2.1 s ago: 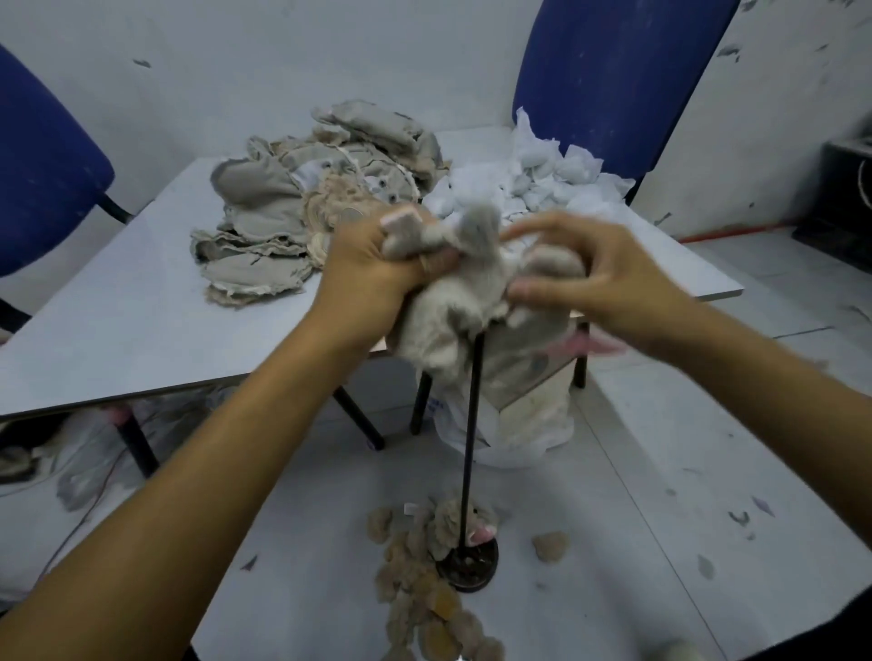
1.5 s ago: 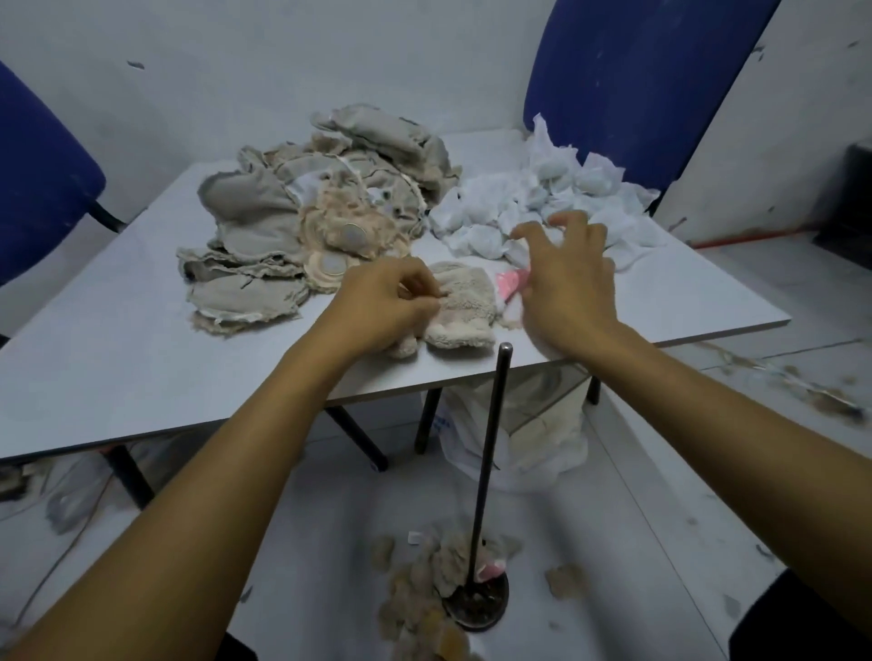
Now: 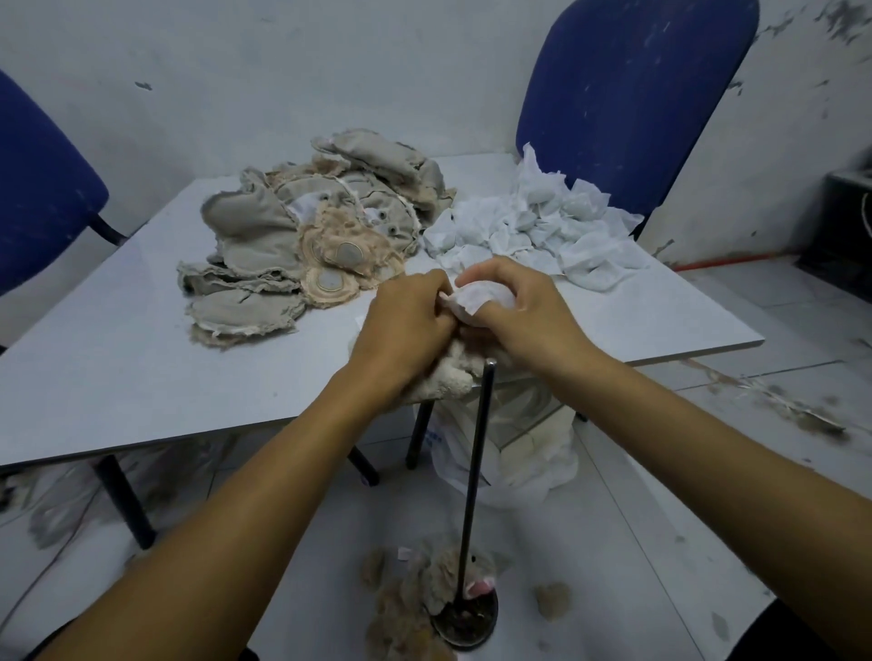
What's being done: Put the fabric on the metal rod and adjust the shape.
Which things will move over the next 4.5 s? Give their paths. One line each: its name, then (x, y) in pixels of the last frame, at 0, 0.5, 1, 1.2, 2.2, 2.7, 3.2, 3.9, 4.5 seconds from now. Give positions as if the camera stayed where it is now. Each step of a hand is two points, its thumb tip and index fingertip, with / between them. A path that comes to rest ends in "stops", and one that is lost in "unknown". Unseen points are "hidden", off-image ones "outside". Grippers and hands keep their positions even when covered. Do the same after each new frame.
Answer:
grey plush skin with pink hat: (452, 365) (439, 369) (434, 371) (441, 375) (438, 370) (434, 372) (433, 372) (435, 369) (462, 353)
small white pouch: (480, 300) (464, 331) (460, 331) (468, 319) (452, 330) (454, 333) hidden hidden hidden
left hand: (449, 300)/(446, 306) (439, 314)/(439, 304) (433, 317)/(437, 304) (438, 321)/(442, 309) (434, 318)/(434, 305) (430, 311)/(427, 299) (425, 312)/(428, 302) (430, 307)/(427, 301) (449, 332)/(446, 273)
right hand: (458, 299)/(457, 287) (453, 339)/(443, 317) (439, 326)/(440, 316) (452, 317)/(457, 306) (439, 329)/(442, 315) (436, 338)/(442, 310) (434, 327)/(437, 342) (445, 320)/(441, 295) (455, 327)/(451, 269)

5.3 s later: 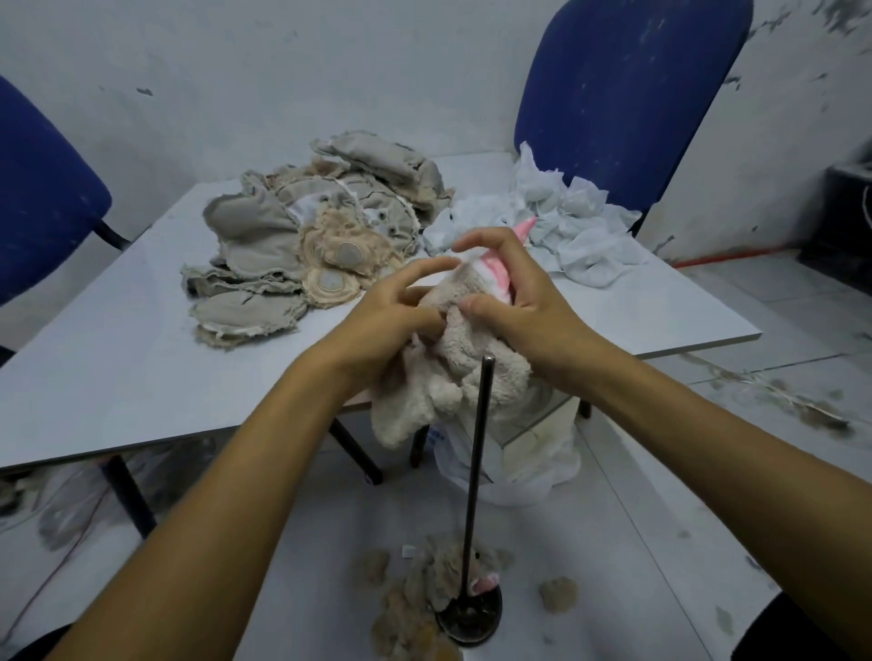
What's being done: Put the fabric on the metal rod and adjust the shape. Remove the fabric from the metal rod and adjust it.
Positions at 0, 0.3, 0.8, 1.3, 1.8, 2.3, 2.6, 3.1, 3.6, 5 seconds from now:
grey plush skin with pink hat: (454, 352) (452, 352) (449, 394) (453, 411) (425, 558) stops
small tan fabric piece: hidden hidden hidden hidden hidden hidden hidden (456, 307) (425, 326) (435, 326)
left hand: (441, 332)/(466, 263) (441, 320)/(443, 244) (458, 371)/(431, 347) (434, 390)/(410, 385) (365, 312)/(354, 298) (404, 337)/(436, 316) (387, 322)/(379, 289) (379, 305)/(385, 303) (404, 316)/(413, 300) (440, 332)/(428, 299)
right hand: (463, 304)/(454, 251) (464, 323)/(442, 254) (482, 349)/(471, 320) (456, 362)/(445, 355) (362, 284)/(333, 229) (422, 307)/(417, 307) (453, 317)/(435, 302) (465, 308)/(447, 282) (435, 335)/(434, 316) (460, 333)/(448, 314)

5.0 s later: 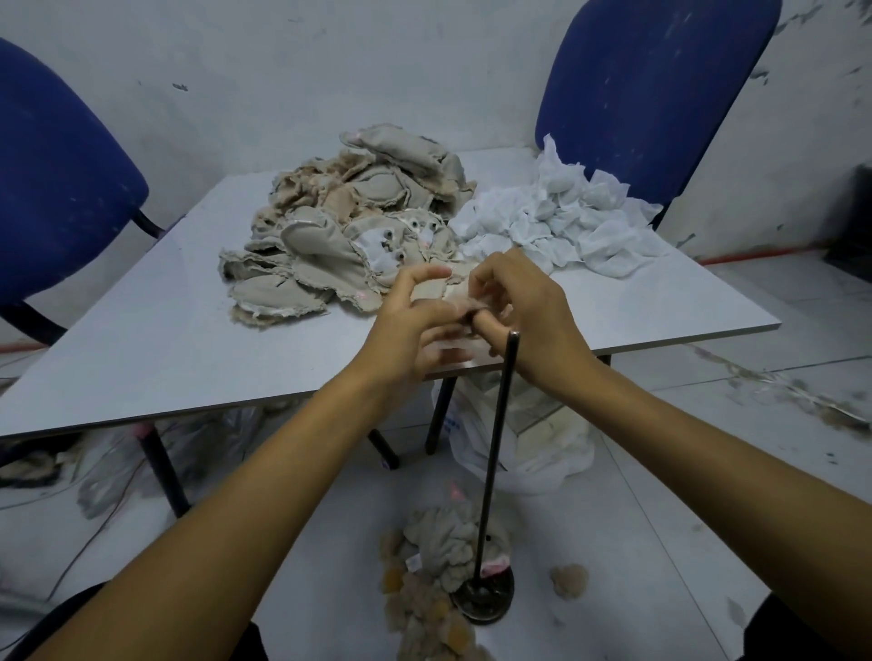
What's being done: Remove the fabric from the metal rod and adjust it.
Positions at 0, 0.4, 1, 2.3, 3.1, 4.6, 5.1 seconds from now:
small tan fabric piece: (461, 308) (468, 499) hidden hidden hidden hidden hidden
small tan and orange fabric piece: hidden (447, 329) (460, 318) (458, 312) hidden hidden hidden
left hand: (465, 312)/(455, 281) (431, 319)/(447, 310) (453, 323)/(453, 317) (455, 294)/(455, 285) (445, 295)/(445, 291) (441, 297)/(434, 287) (453, 317)/(446, 291)
right hand: (483, 314)/(473, 296) (466, 340)/(459, 326) (463, 332)/(468, 311) (463, 314)/(469, 296) (454, 308)/(451, 293) (470, 307)/(486, 299) (476, 319)/(470, 290)

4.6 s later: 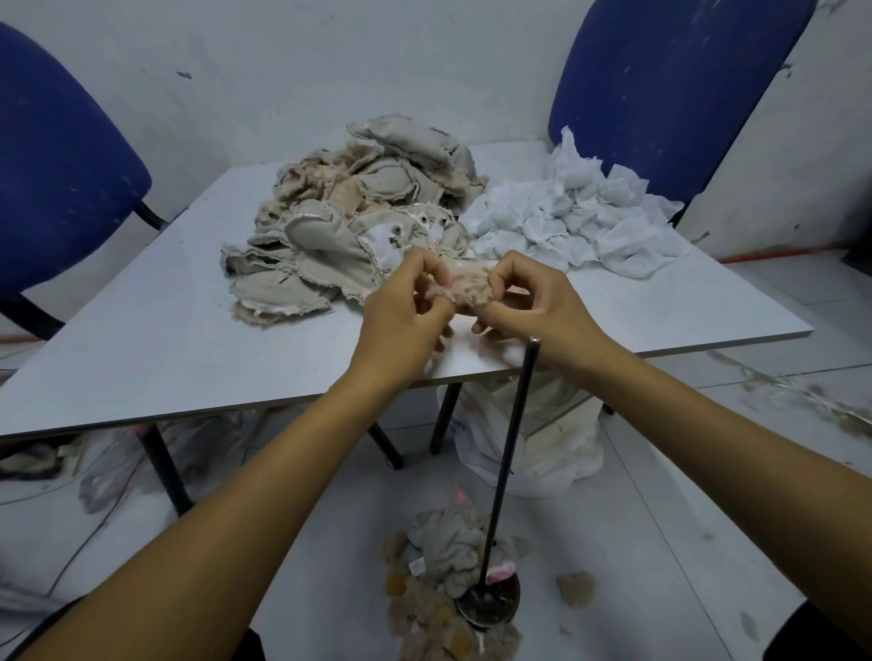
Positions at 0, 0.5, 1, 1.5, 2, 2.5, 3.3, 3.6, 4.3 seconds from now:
small tan furry fabric piece: (465, 290) (475, 307) (447, 333) hidden hidden hidden hidden hidden hidden
small tan fabric piece: hidden hidden (510, 306) (471, 322) (467, 298) (466, 290) hidden hidden hidden
left hand: (452, 298)/(445, 287) (464, 319)/(457, 292) (440, 344)/(467, 330) (475, 332)/(467, 322) (450, 305)/(444, 308) (447, 288)/(441, 283) (494, 325)/(488, 327) (499, 333)/(503, 332) (485, 333)/(504, 313)
right hand: (482, 309)/(500, 301) (489, 322)/(484, 291) (501, 313)/(498, 293) (476, 334)/(470, 303) (476, 317)/(480, 300) (484, 304)/(482, 278) (487, 333)/(484, 317) (484, 342)/(488, 322) (510, 336)/(501, 316)

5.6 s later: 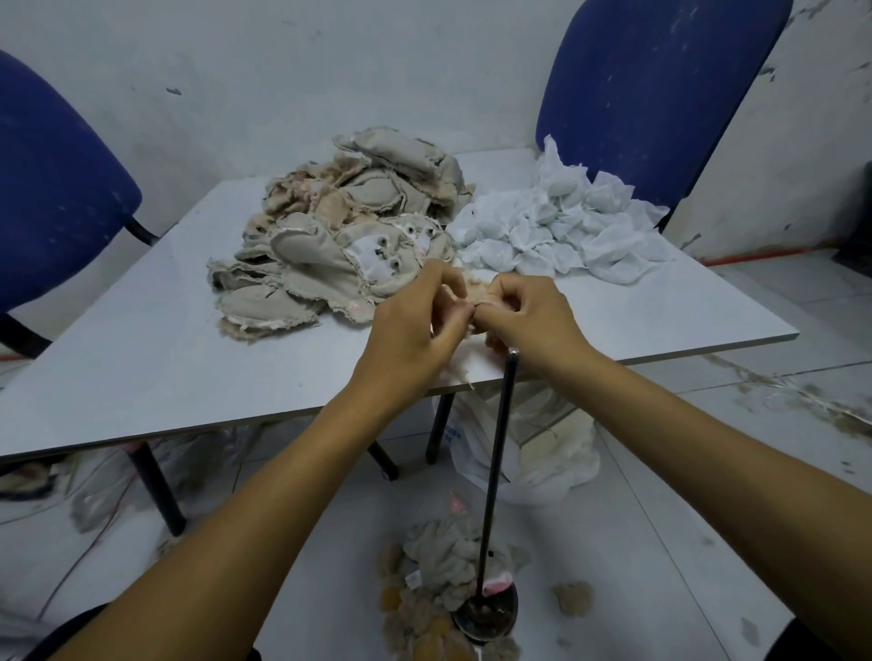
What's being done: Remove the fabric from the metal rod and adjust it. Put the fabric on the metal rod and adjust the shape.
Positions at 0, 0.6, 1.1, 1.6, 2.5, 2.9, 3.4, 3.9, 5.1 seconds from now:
small tan fabric piece: (477, 296) (470, 374) hidden hidden hidden hidden hidden hidden hidden
small tan fabric piece with grey patch: (465, 295) (465, 295) (459, 323) (452, 312) (469, 447) hidden hidden hidden hidden
inside-out grey plush skin: (425, 241) (425, 241) (425, 241) (425, 241) (425, 241) (425, 241) (441, 282) (471, 274) (473, 372)
inside-out grey plush skin with white face: (343, 262) (343, 262) (343, 262) (343, 262) (343, 262) (343, 262) (354, 277) (343, 283) (343, 283)
left hand: (469, 307)/(460, 299) (449, 314)/(470, 336) (446, 320)/(456, 307) (449, 296)/(444, 322) (456, 362)/(479, 343) (439, 330)/(443, 305) (416, 313)/(398, 276) (454, 322)/(456, 271) (463, 344)/(447, 317)
right hand: (471, 308)/(492, 323) (495, 309)/(471, 293) (464, 301)/(453, 301) (458, 328)/(471, 333) (489, 331)/(466, 322) (489, 328)/(463, 326) (441, 325)/(447, 298) (499, 277)/(455, 267) (465, 352)/(478, 334)

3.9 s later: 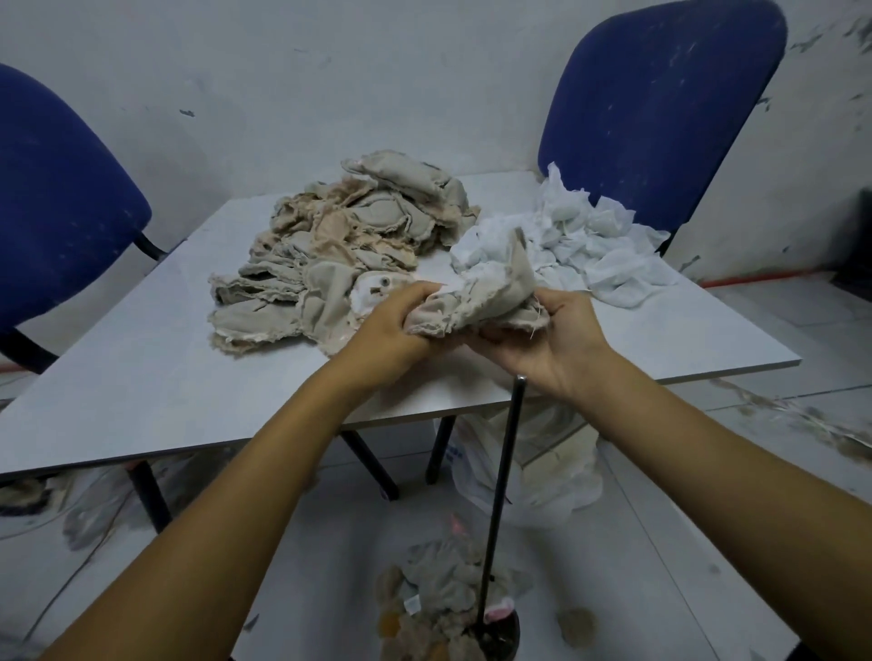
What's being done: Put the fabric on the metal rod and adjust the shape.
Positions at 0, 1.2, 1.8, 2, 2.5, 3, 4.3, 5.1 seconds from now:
inside-out grey plush skin: (480, 300) (479, 397) (501, 394) (500, 389) (539, 360) (517, 456) (509, 363) (509, 451)
left hand: (460, 344)/(463, 294) (468, 365)/(453, 338) (484, 343)/(497, 354) (504, 380)/(491, 374) (504, 367)/(487, 345) (485, 466)/(482, 456) (491, 316)/(476, 326) (490, 490)/(490, 482)
right hand: (505, 300)/(462, 290) (470, 373)/(483, 356) (498, 391)/(533, 371) (487, 362)/(521, 374) (524, 363)/(547, 350) (525, 450)/(534, 439) (506, 337)/(535, 341) (512, 484)/(508, 471)

